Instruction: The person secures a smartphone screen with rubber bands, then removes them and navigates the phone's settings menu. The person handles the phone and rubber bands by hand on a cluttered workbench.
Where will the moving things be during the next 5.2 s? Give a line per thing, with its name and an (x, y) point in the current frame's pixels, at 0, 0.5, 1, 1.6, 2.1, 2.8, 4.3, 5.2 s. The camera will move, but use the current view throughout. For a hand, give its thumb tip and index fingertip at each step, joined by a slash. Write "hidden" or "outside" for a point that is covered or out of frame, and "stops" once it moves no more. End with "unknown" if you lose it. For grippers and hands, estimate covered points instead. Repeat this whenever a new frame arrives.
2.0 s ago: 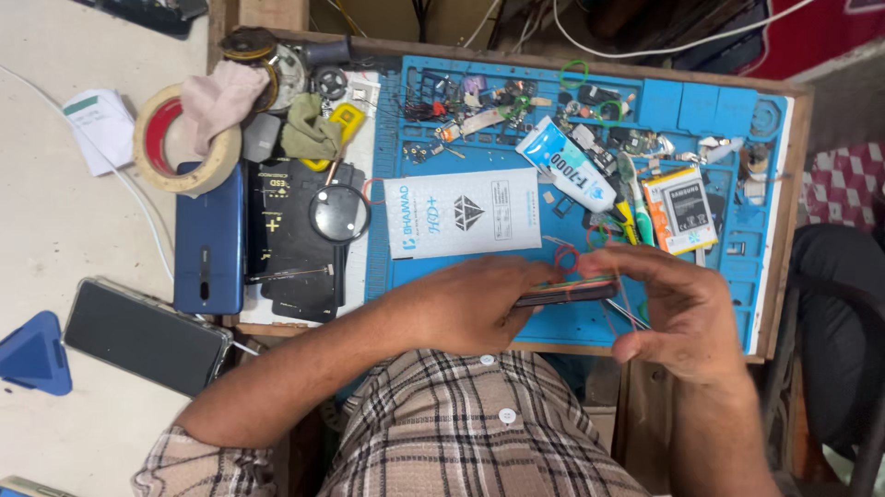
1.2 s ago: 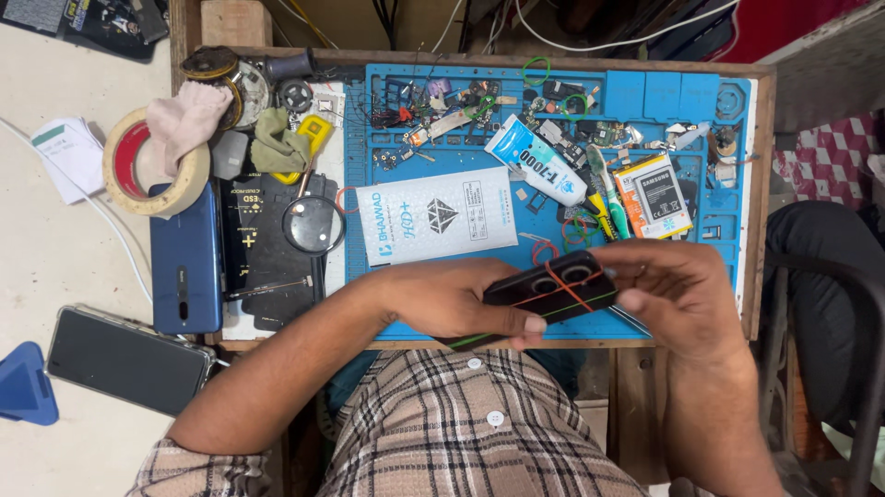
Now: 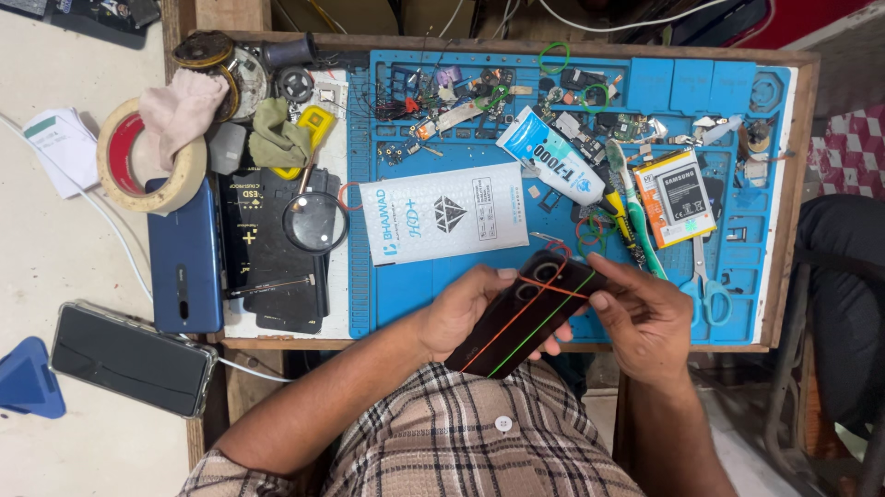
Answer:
black smartphone: (526, 315) (471, 281) (447, 212) (446, 221) (438, 231) (421, 224) stops
orange rubber band: (553, 287) (487, 242) (482, 203) (482, 214) (474, 203) (462, 187) stops
small black SIM tray: hidden hidden hidden hidden hidden (585, 227) (566, 236) (548, 199)
left hand: (511, 268)/(571, 303) (453, 246)/(530, 250) (477, 259)/(472, 162) (474, 270)/(464, 178) (522, 260)/(532, 194) (555, 260)/(560, 244) (537, 237)/(549, 219) (522, 223)/(535, 192)
right hand: (596, 295)/(598, 259) (578, 240)/(576, 216) (544, 222)/(555, 202) (540, 202)/(536, 191) (552, 222)/(568, 211) (616, 233)/(629, 224) (580, 235)/(581, 217) (590, 216)/(593, 205)

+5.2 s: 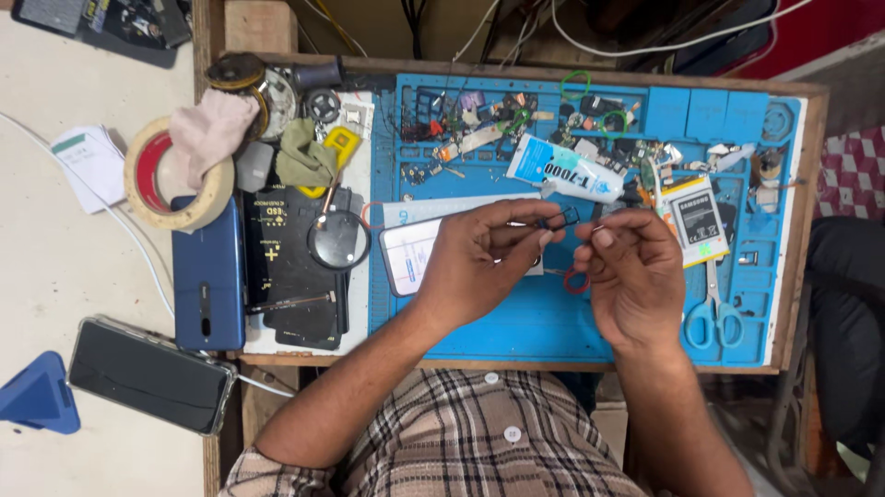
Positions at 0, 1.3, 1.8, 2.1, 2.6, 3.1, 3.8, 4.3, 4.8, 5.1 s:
black smartphone: (442, 248) (442, 248) (442, 248) (442, 248) (442, 248) (473, 241) (494, 261) (507, 244) (495, 226) (490, 219)
orange rubber band: (501, 216) (501, 216) (501, 216) (501, 216) (508, 230) (513, 243) (536, 271) hidden hidden hidden
small black SIM tray: (567, 217) (560, 240) (561, 240) (559, 240) (569, 235) (606, 213) (601, 223) hidden hidden hidden
left hand: (541, 240)/(554, 210) (542, 257)/(559, 234) (543, 257)/(556, 234) (546, 253)/(561, 232) (539, 250)/(549, 211) (459, 284)/(469, 210) (461, 262)/(492, 240) (475, 233)/(510, 212) (457, 221)/(496, 190) (462, 210)/(488, 184)
right hand: (608, 233)/(610, 222) (583, 236)/(581, 227) (583, 236)/(588, 228) (579, 236)/(585, 224) (574, 240)/(578, 229) (604, 227)/(620, 198) (598, 235)/(615, 205) (562, 197)/(558, 186) (564, 195)/(552, 184) (557, 201)/(540, 198)

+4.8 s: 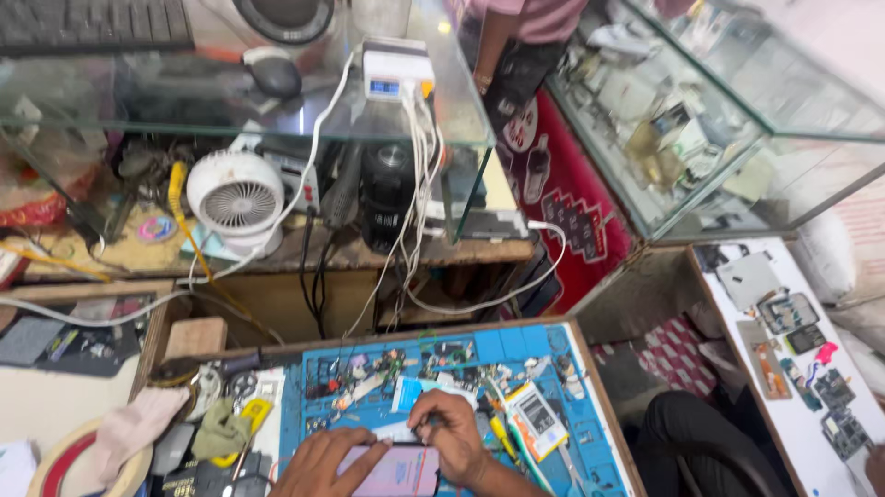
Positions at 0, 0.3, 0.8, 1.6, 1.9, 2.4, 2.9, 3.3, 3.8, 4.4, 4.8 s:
black smartphone: (384, 469) (384, 469) (382, 469) (374, 479) (359, 477) (274, 480) (269, 480) (267, 482) (260, 475) (260, 469) (264, 466)
white screen packet: (387, 435) (387, 435) (387, 435) (387, 435) (387, 435) (387, 435) (387, 435) (348, 474) (368, 473) (482, 408) (416, 460)
orange rubber band: hidden hidden hidden (413, 478) (402, 473) (319, 459) (315, 460) (316, 461) (306, 450) stops
small black SIM tray: hidden hidden hidden (443, 422) (461, 422) (452, 439) (447, 445) hidden hidden hidden hidden
left hand: (362, 480)/(387, 444) (367, 472)/(384, 445) (375, 485)/(387, 445) outside/(379, 454) outside/(360, 455) outside/(263, 453) outside/(254, 454) outside/(257, 456) outside/(246, 452) outside/(247, 442) outside/(249, 442)
right hand: (428, 434)/(418, 428) (423, 438)/(411, 438) (429, 437)/(417, 438) (451, 419)/(446, 402) (463, 425)/(461, 409) (453, 437)/(447, 429) (448, 440)/(442, 433) outside/(400, 440) (426, 491)/(437, 452) (558, 427)/(570, 431) (493, 447)/(500, 447)

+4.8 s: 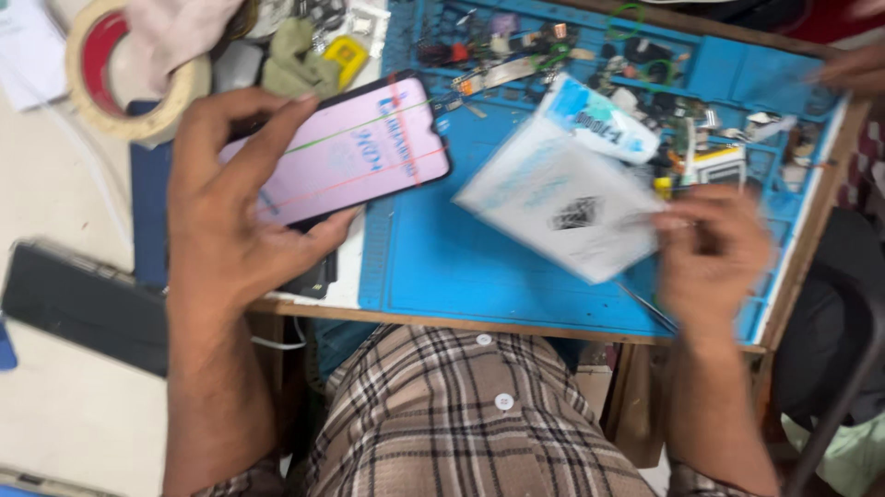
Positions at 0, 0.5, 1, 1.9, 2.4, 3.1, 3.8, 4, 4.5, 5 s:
black smartphone: (339, 152) (446, 208) (500, 208) (506, 202) (490, 209) stops
white screen packet: (564, 200) (524, 189) stops
orange rubber band: (407, 131) (503, 213) (544, 216) (548, 196) (551, 177) hidden hidden hidden hidden hidden
small black SIM tray: hidden hidden hidden hidden (648, 243) (620, 214) (609, 205) (616, 202) (612, 211) (614, 214)
left hand: (347, 207)/(308, 101) (426, 258)/(449, 168) (462, 256)/(502, 171) (496, 255)/(520, 168) (641, 251)/(646, 237) (605, 217)/(609, 204) (588, 214)/(595, 194) (595, 215)/(597, 192) (597, 226)/(605, 203) (597, 228)/(608, 211)
right hand: (665, 206)/(672, 208) (621, 250)/(627, 233) (671, 215)/(666, 199) (661, 221)/(667, 208) (641, 248)/(659, 240) (621, 222)/(643, 212) (663, 211)/(675, 206) (655, 221)/(674, 203) (627, 221)/(637, 211) (624, 217)/(632, 204)

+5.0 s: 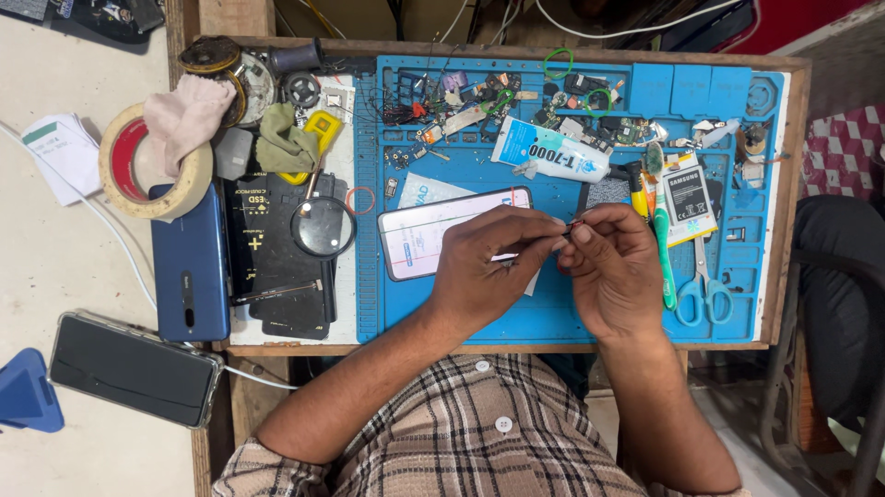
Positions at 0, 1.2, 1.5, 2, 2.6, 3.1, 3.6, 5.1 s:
black smartphone: (448, 233) (478, 244) (473, 243) (470, 242) (475, 242) (474, 243) (475, 246) (490, 229)
orange rubber band: hidden (526, 243) (521, 247) (518, 247) (523, 246) (513, 250) (519, 248) (525, 290)
small black SIM tray: (571, 228) (552, 206) (538, 215) (524, 224) hidden hidden hidden hidden
left hand: (552, 243)/(560, 227) (451, 262)/(481, 234) (450, 260)/(480, 232) (450, 256)/(480, 228) (448, 259)/(480, 229) (451, 261)/(482, 230) (454, 257)/(484, 235) (472, 289)/(387, 128)
right hand: (584, 229)/(590, 216) (552, 214)/(564, 189) (540, 225)/(549, 200) (537, 229)/(537, 217) (556, 228)/(553, 214) (528, 233)/(527, 223) (558, 240)/(548, 234) (580, 258)/(516, 238)

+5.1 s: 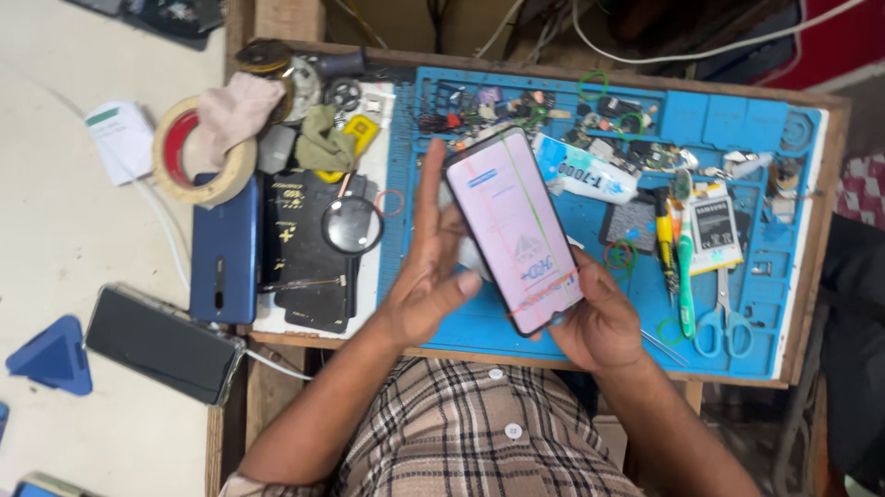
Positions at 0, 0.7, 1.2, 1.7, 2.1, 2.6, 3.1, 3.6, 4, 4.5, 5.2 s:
black smartphone: (513, 231) (516, 229) (489, 232) (437, 214) (469, 217) (462, 213) (461, 194) (462, 200) (469, 204) (478, 202) (515, 256)
orange rubber band: (542, 293) (540, 293) (508, 299) (450, 274) (466, 278) (456, 275) (477, 256) (504, 250) (510, 254) hidden hidden
red rubber band: (578, 277) (578, 277) (578, 277) (578, 277) (582, 276) (585, 305) (554, 284) (576, 264) (595, 247) (622, 223) (566, 237)
left hand: (494, 284)/(426, 127) (487, 262)/(457, 149) (455, 260)/(472, 150) (394, 179)/(465, 161) (428, 194)/(504, 189) (414, 179)/(499, 181) (400, 174)/(492, 169) (431, 243)/(481, 164) (442, 242)/(505, 184) (496, 263)/(511, 213) (487, 300)/(522, 245)
right hand: (596, 267)/(534, 245) (581, 254)/(534, 261) (558, 272)/(499, 257) (618, 282)/(616, 265) (600, 281)/(594, 272) (608, 299)/(611, 301) (567, 297)/(559, 282) (487, 285)/(523, 202) (479, 281)/(523, 211) (632, 218)/(642, 180) (574, 273)/(564, 149)

